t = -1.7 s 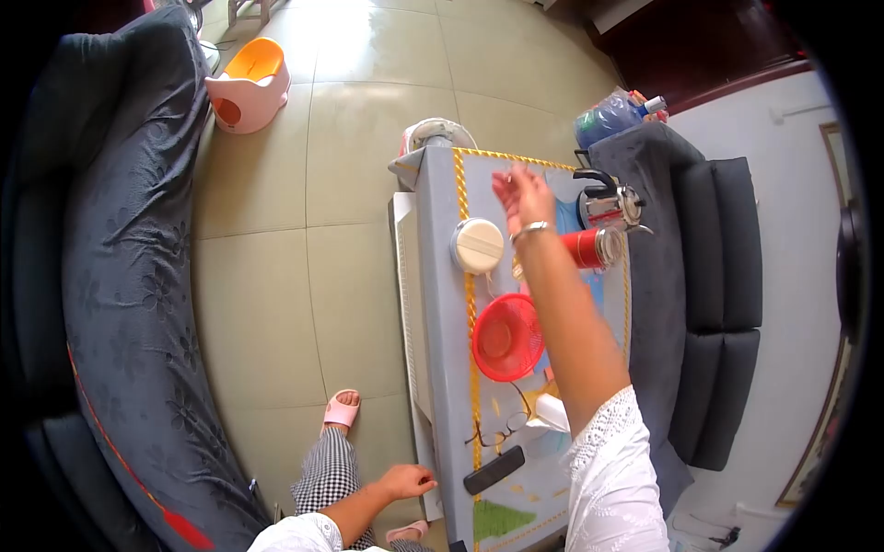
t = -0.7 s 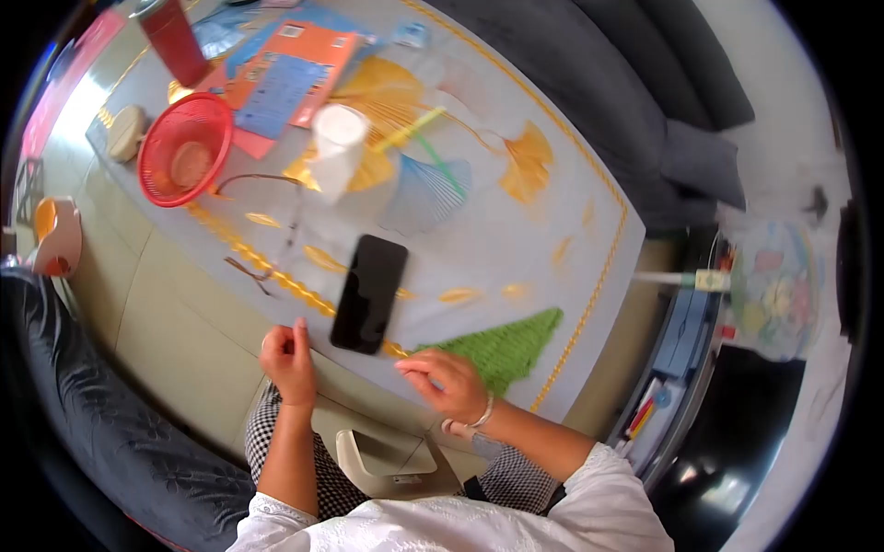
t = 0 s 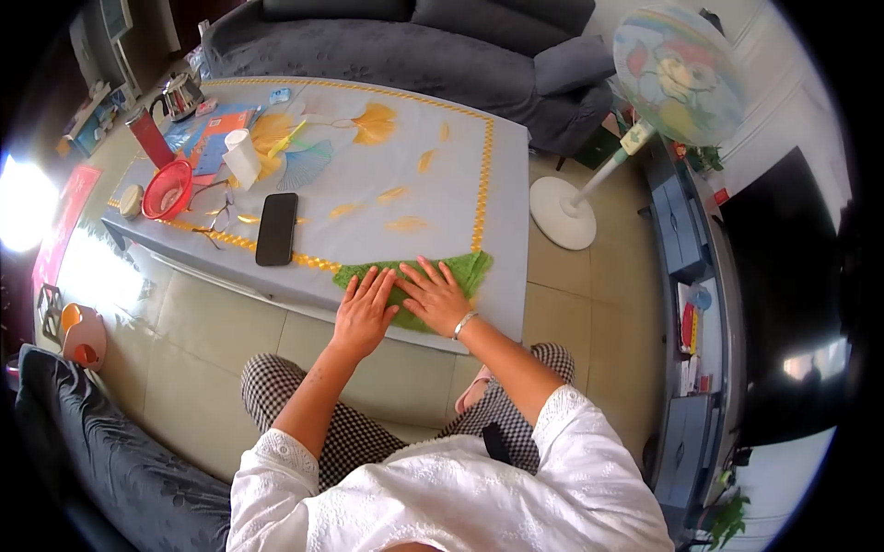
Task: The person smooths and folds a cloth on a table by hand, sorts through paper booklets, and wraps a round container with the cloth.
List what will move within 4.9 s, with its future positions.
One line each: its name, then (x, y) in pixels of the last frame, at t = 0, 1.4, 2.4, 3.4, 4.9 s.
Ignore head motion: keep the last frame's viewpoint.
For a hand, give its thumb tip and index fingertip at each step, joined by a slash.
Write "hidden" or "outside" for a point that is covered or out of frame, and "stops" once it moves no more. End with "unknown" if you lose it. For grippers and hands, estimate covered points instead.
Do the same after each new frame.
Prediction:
green cloth: (414, 287) (398, 258) (428, 178) (472, 195) (424, 218)
left hand: (394, 304)/(393, 269) (398, 269)/(384, 234) (346, 263)/(343, 247) (468, 195)/(461, 168) (417, 234)/(405, 198)
right hand: (404, 301)/(397, 275) (405, 280)/(398, 250) (402, 167)/(408, 150) (481, 205)/(487, 180) (437, 232)/(437, 201)

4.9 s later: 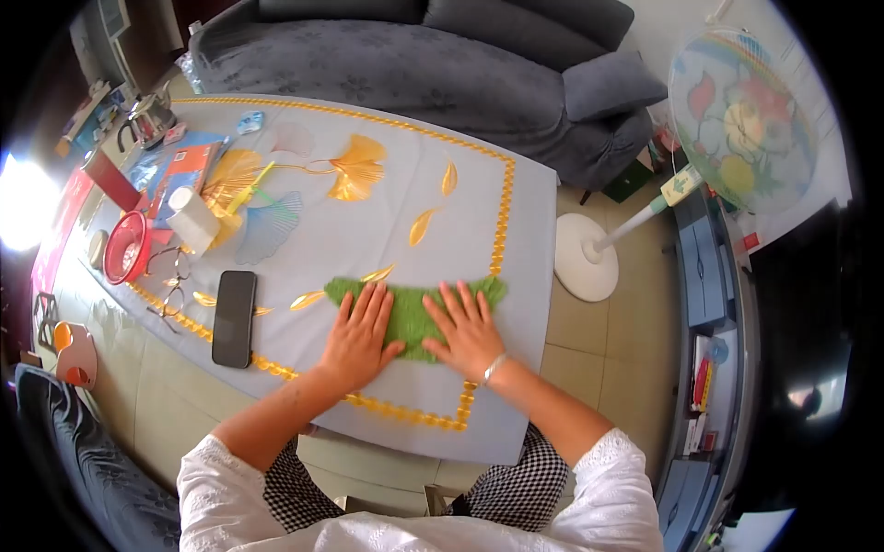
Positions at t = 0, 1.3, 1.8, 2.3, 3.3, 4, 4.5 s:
green cloth: (413, 312) (378, 341) (392, 360) stops
coffee table with gray patterned tablecloth: (304, 228) (304, 228) (290, 217) (304, 207) (296, 214) (294, 225) (308, 238)
left hand: (400, 342)/(386, 293) (364, 363)/(349, 317) (194, 363)/(210, 363) (208, 356)/(243, 344) (206, 358)/(230, 338) (204, 357)/(228, 338) (221, 340)/(237, 329)
right hand: (427, 336)/(431, 292) (383, 362)/(380, 326) (516, 396)/(539, 372) (513, 401)/(498, 389) (513, 391)/(513, 381) (524, 394)/(519, 389) (529, 398)/(526, 393)

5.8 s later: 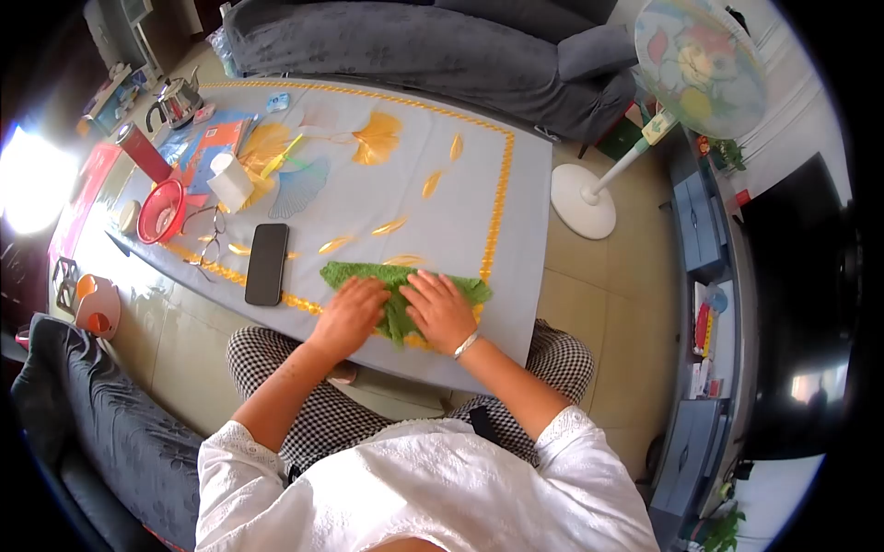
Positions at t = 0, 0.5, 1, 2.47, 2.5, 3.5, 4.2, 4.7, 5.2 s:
green cloth: (401, 293) (422, 184) (431, 161) (505, 172) (502, 180) (429, 185) (355, 228) (363, 172) (347, 271)
left hand: (374, 304)/(381, 287) (412, 200)/(418, 173) (425, 177)/(425, 150) (504, 183)/(509, 160) (500, 191)/(506, 166) (387, 255)/(386, 224) (343, 226)/(338, 213) (288, 233)/(264, 202) (288, 256)/(255, 215)
right hand: (410, 306)/(404, 285) (432, 201)/(428, 176) (438, 171)/(436, 151) (517, 181)/(517, 163) (513, 189)/(514, 169) (414, 188)/(411, 165) (353, 255)/(339, 233) (345, 180)/(337, 160) (336, 296)/(324, 265)

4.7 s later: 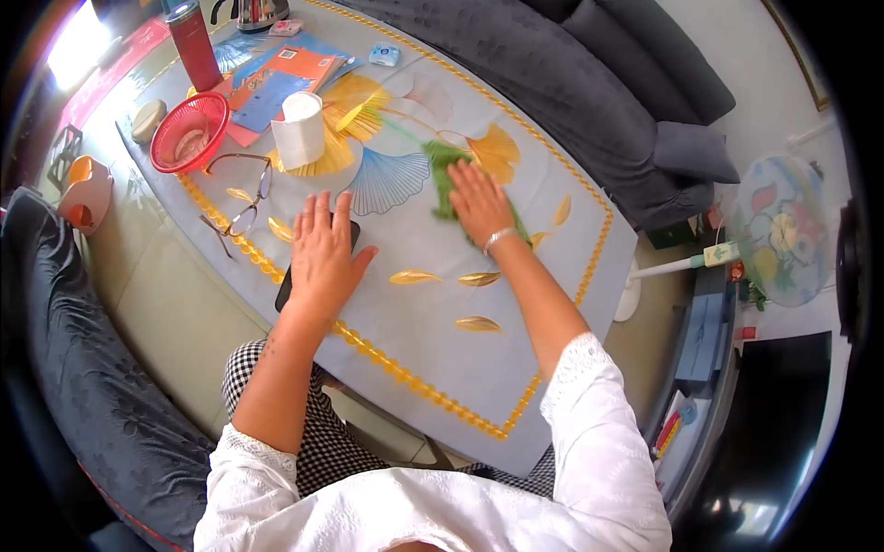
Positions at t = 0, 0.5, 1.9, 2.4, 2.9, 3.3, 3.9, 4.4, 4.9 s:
green cloth: (470, 196) (425, 322) (527, 250) (454, 261) (427, 291) (442, 275) (428, 327) (443, 224) (456, 190)
black smartphone: (312, 268) (331, 260) (462, 396) (518, 363) (550, 375) (559, 364) (559, 364) (574, 346) (586, 310)
left hand: (364, 245)/(347, 192) (349, 268)/(324, 200) (467, 411)/(488, 363) (561, 376)/(573, 339) (527, 414)/(550, 371) (476, 412)/(486, 393) (457, 358)/(437, 300) (486, 247)/(454, 192) (496, 212)/(464, 159)
right hand: (446, 197)/(444, 167) (399, 344)/(397, 302) (507, 238)/(514, 212) (414, 265)/(414, 224) (383, 290)/(394, 249) (405, 278)/(401, 242) (529, 378)/(582, 363) (554, 355)/(600, 350) (573, 323)/(609, 315)

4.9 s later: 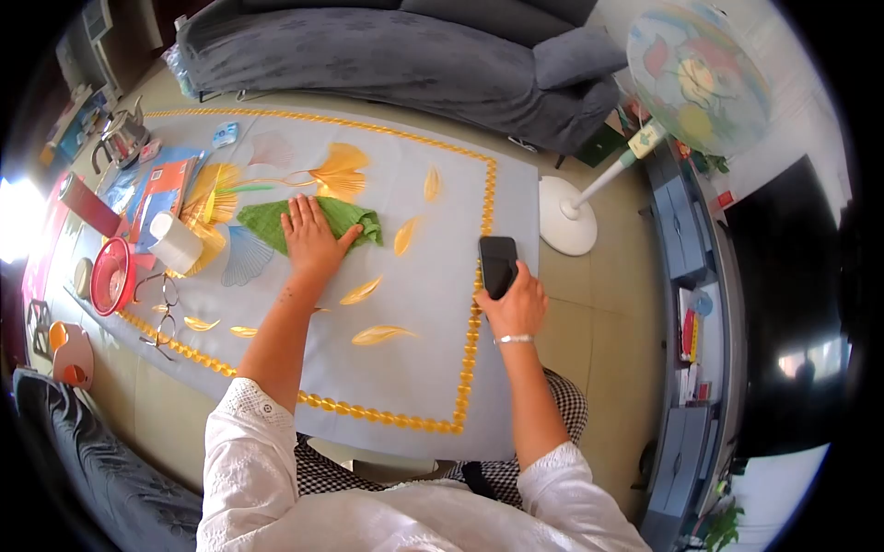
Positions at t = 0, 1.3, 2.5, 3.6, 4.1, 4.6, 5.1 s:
green cloth: (311, 224) (374, 156) (243, 288) (289, 411) (379, 416) (352, 406) (315, 356)
left hand: (356, 223)/(307, 193) (372, 150)/(366, 128) (240, 289)/(220, 262) (286, 411)/(261, 380) (385, 421)/(363, 387) (228, 495)/(230, 493) (336, 502)/(344, 500)
right hand: (485, 289)/(522, 262) (382, 150)/(391, 131) (249, 292)/(239, 263) (304, 425)/(287, 390) (403, 436)/(393, 402) (332, 423)/(306, 399) (297, 384)/(273, 355)

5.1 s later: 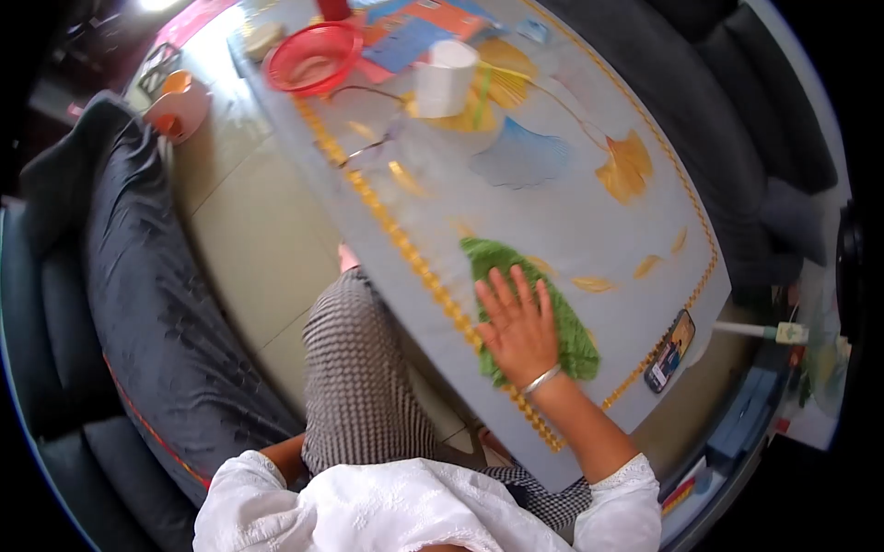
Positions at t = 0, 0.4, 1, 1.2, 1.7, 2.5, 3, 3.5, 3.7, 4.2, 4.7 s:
green cloth: (525, 315) (526, 307) (528, 309) (550, 278) (442, 298) (601, 162) (624, 222) (568, 155) (492, 220) (562, 135) (466, 217)
left hand: (356, 410)/(361, 412) (332, 384)/(336, 387) (306, 322)/(311, 327) (291, 302)/(298, 306) (244, 145)/(255, 146) (505, 269)/(511, 262) (496, 232)/(513, 212) (505, 226)/(518, 206) (498, 223)/(509, 205) (497, 221)/(508, 203) (500, 202)/(510, 184)
right hand: (480, 323)/(480, 280) (482, 330)/(481, 284) (484, 322)/(484, 278) (512, 261)/(523, 222) (394, 297)/(402, 254) (575, 139)/(591, 123) (603, 207)/(614, 181) (535, 142)/(548, 115) (453, 230)/(471, 194) (542, 125)/(548, 100) (428, 233)/(448, 202)

